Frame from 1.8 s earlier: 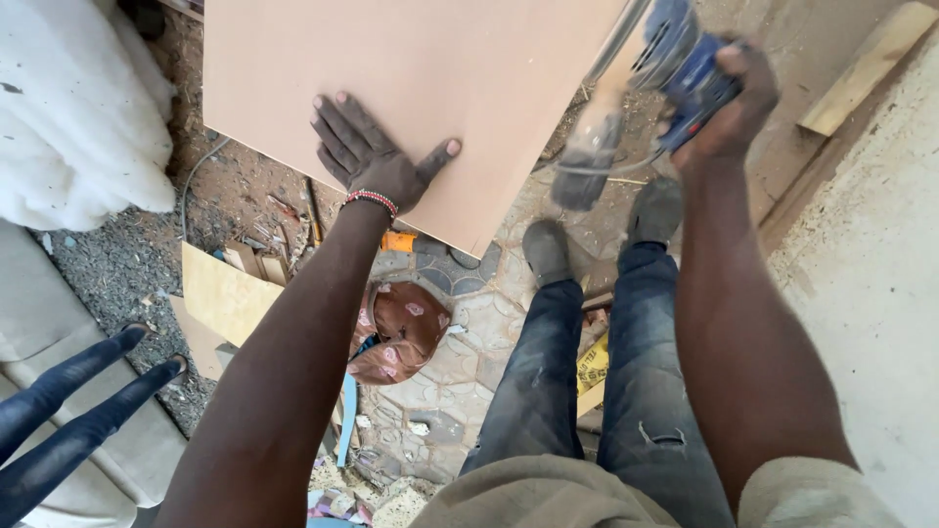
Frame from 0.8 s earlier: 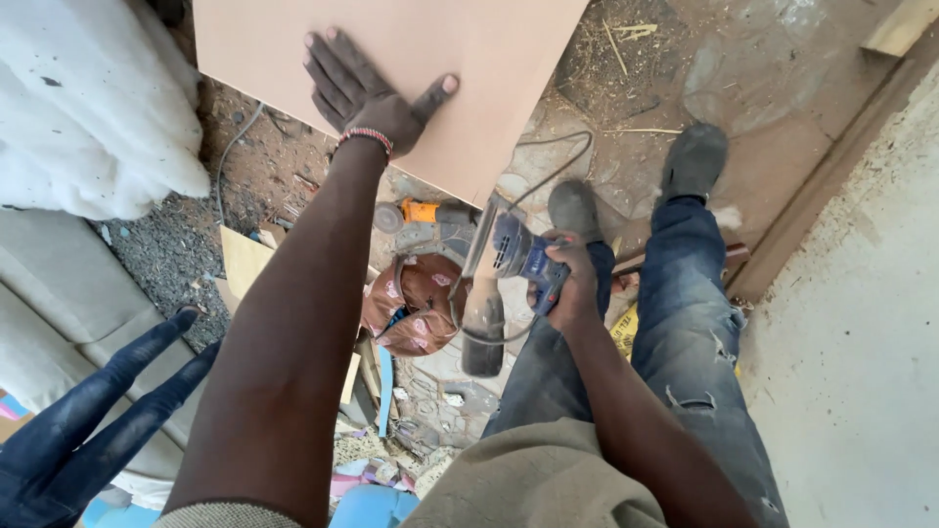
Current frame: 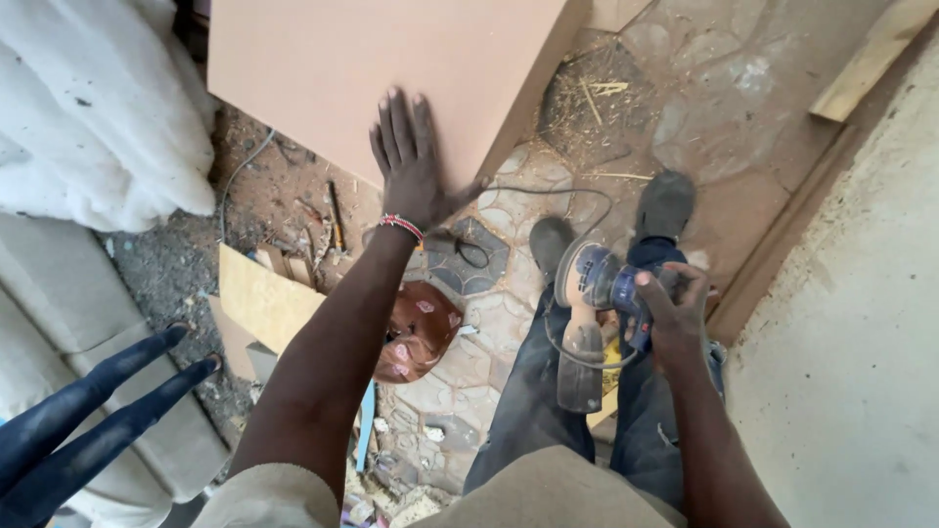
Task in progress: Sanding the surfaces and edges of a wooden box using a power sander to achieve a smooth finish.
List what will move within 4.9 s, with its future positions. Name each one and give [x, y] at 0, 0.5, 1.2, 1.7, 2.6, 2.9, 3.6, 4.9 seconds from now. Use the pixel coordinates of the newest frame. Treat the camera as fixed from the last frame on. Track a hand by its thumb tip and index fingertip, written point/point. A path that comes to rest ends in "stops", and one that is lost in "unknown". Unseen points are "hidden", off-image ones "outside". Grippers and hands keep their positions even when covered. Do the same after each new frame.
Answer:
wooden box: [396, 66] [388, 78] [459, 78] [454, 78] [445, 34] [428, 62] [425, 29] [426, 67]
blue orbital sander: [605, 286] [631, 51] [534, 176] [601, 99] [858, 41] [889, 100] [904, 106] [877, 91]
left hand: [487, 178]/[419, 93] [476, 83]/[436, 29] [472, 55]/[405, 21] [481, 62]/[404, 17] [541, 147]/[464, 102] [622, 46]/outside [652, 28]/[627, 27] [443, 66]/[426, 91]
right hand: [645, 274]/[670, 265] [669, 41]/[711, 14] [544, 206]/[566, 180] [631, 102]/[658, 71] [932, 18]/outside outside outside outside

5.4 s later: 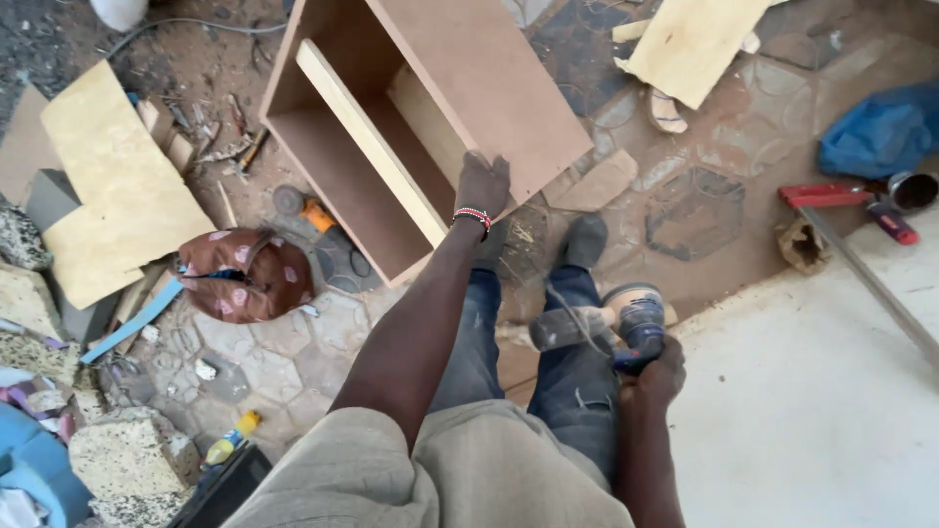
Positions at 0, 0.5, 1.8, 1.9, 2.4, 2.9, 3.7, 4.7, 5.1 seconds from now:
wooden box: [418, 125] [430, 128] [496, 143] [499, 149] [524, 174] [515, 185] [591, 262] [614, 258] [579, 233]
blue orbital sander: [638, 323] [636, 330] [641, 369] [644, 380] [619, 397] [450, 396] [598, 503] [705, 488] [680, 447]
left hand: [508, 160]/[487, 166] [567, 122]/[544, 120] [419, 16]/[384, 10] [425, 30]/[391, 24] [483, 108]/[439, 106] [452, 122]/[442, 112] [549, 387]/[561, 332] [559, 372]/[580, 309] [679, 323]/[722, 276]
right hand: [673, 335]/[669, 340] [675, 349]/[662, 346] [677, 398]/[667, 394] [680, 409]/[670, 402] [639, 422]/[647, 422] [465, 432]/[480, 393] outside/[606, 495] outside/[742, 495] [716, 482]/[727, 483]

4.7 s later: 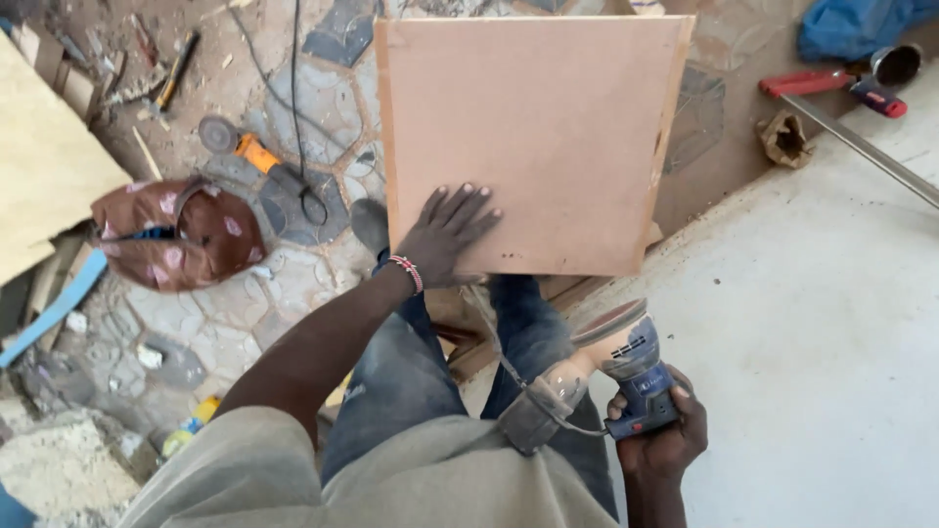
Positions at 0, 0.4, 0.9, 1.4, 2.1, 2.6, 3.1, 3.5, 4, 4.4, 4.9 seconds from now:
wooden box: [528, 147] [484, 107] [496, 99] [495, 89] [461, 21] [452, 10] [453, 2] outside [452, 29] [445, 32] [432, 83]
blue orbital sander: [628, 364] [603, 329] [621, 262] [624, 243] [619, 79] outside [666, 22] [630, 37] [632, 64] [572, 218] [457, 256]
left hand: [484, 280]/[497, 209] [598, 209]/[638, 151] [611, 156]/[623, 88] [458, 34]/outside [460, 42]/outside [466, 38]/outside [472, 51]/outside [466, 52]/outside [469, 60]/outside [473, 68]/[444, 5] [466, 62]/[444, 21]
right hand: [682, 390]/[661, 364] [637, 355]/[647, 355] [609, 274]/[653, 267] [631, 252]/[674, 251] [628, 83]/[653, 67] outside [698, 22]/[719, 7] [646, 42]/[663, 33] [652, 72]/[667, 59] [585, 237]/[597, 234] [449, 278]/[453, 271]

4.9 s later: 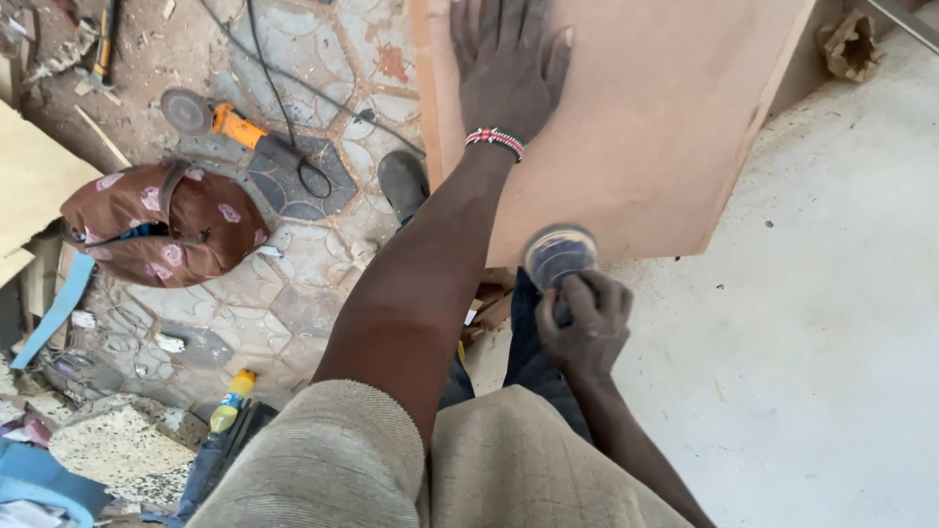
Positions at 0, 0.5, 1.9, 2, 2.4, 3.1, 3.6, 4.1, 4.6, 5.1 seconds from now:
wooden box: [602, 117] [608, 125] [582, 156] [583, 165] [575, 163] [560, 172] outside stops
blue orbital sander: [562, 267] [604, 251] [500, 237] [505, 231] [507, 157] [512, 191] [422, 226] [283, 233] [246, 246] [230, 224]
orange angle grinder: [238, 128] [238, 128] [238, 128] [238, 128] [238, 128] [238, 128] [238, 128] [238, 128] [238, 128] [220, 149]
left hand: [567, 34]/outside [498, 66]/[465, 17] [460, 102]/[443, 56] [424, 139]/[448, 94] [491, 259]/[460, 232] [465, 263]/[472, 231] [421, 273]/[438, 260] [343, 288]/[362, 272] [251, 292]/[265, 277] [247, 247]/[245, 255]
right hand: [555, 292]/[562, 286] [611, 266]/[615, 265] [496, 264]/[513, 255] [504, 253]/[515, 247] [502, 171]/[514, 163] [508, 217]/[516, 207] [400, 279]/[397, 278] [271, 283]/[241, 250] [211, 270]/[201, 244] [237, 177]/[231, 146]

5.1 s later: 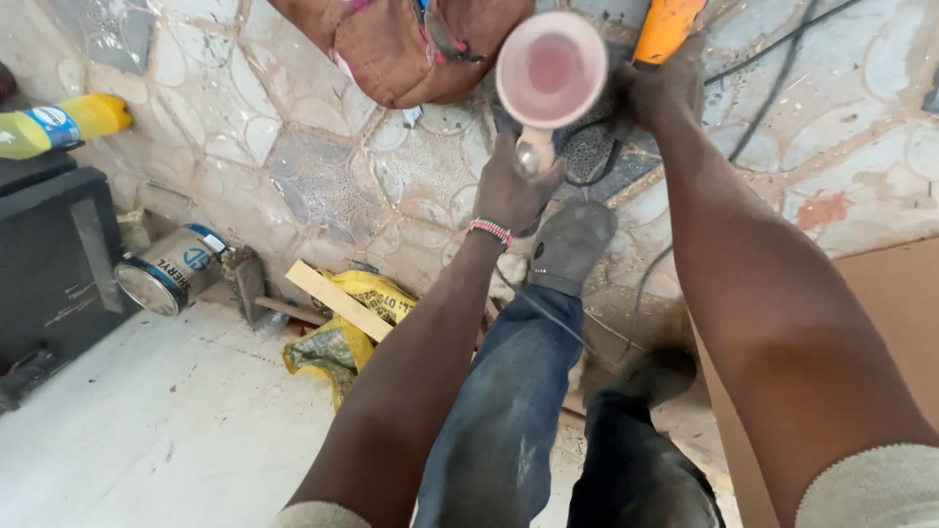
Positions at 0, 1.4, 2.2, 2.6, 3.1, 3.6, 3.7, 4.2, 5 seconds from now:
wooden box: [836, 389] [836, 389] [836, 389] [836, 389] [836, 389] outside outside outside outside
blue orbital sander: [550, 88] [526, 81] outside stops
orange angle grinder: [668, 29] [830, 487] outside outside outside outside outside outside [854, 513]
left hand: [561, 167]/[525, 150] [568, 145]/[526, 117] outside outside outside outside outside outside outside
right hand: [620, 67]/[675, 49] outside/[830, 504] outside outside outside outside outside outside outside

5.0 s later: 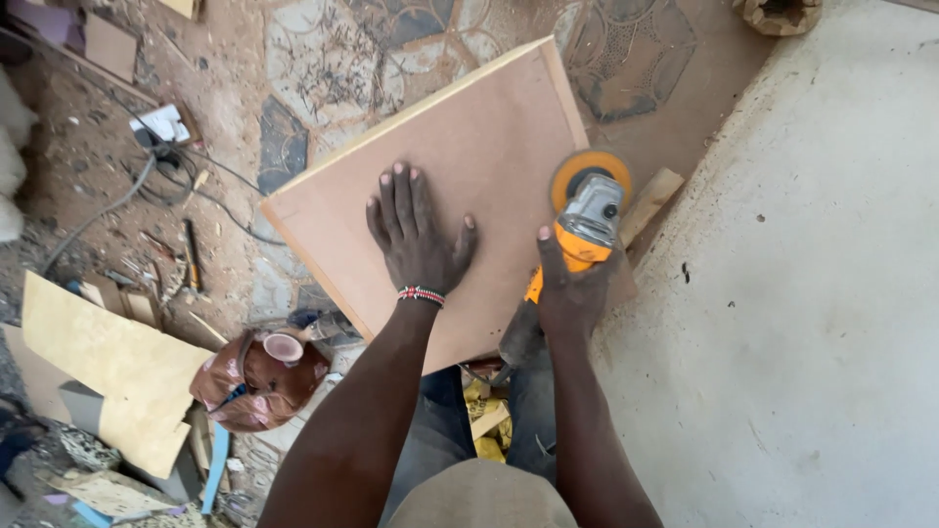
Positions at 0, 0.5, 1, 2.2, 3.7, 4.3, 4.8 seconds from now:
wooden box: [455, 213] [455, 220] [467, 210] [453, 206] [482, 214] stops
orange angle grinder: [572, 252] [532, 196] [499, 162] [680, 201] [738, 71] [697, 94] [689, 71]
left hand: [470, 215]/[419, 173] [465, 218]/[418, 176] [453, 213]/[409, 171] [348, 255]/[314, 264] [515, 346]/[504, 343] [526, 338]/[485, 295] [523, 337]/[484, 290]
right hand: [547, 237]/[591, 242] [511, 223]/[495, 175] [456, 151]/[513, 162] [688, 174]/[681, 152] [703, 127]/[739, 20] [670, 143]/[703, 61] [657, 125]/[691, 29]

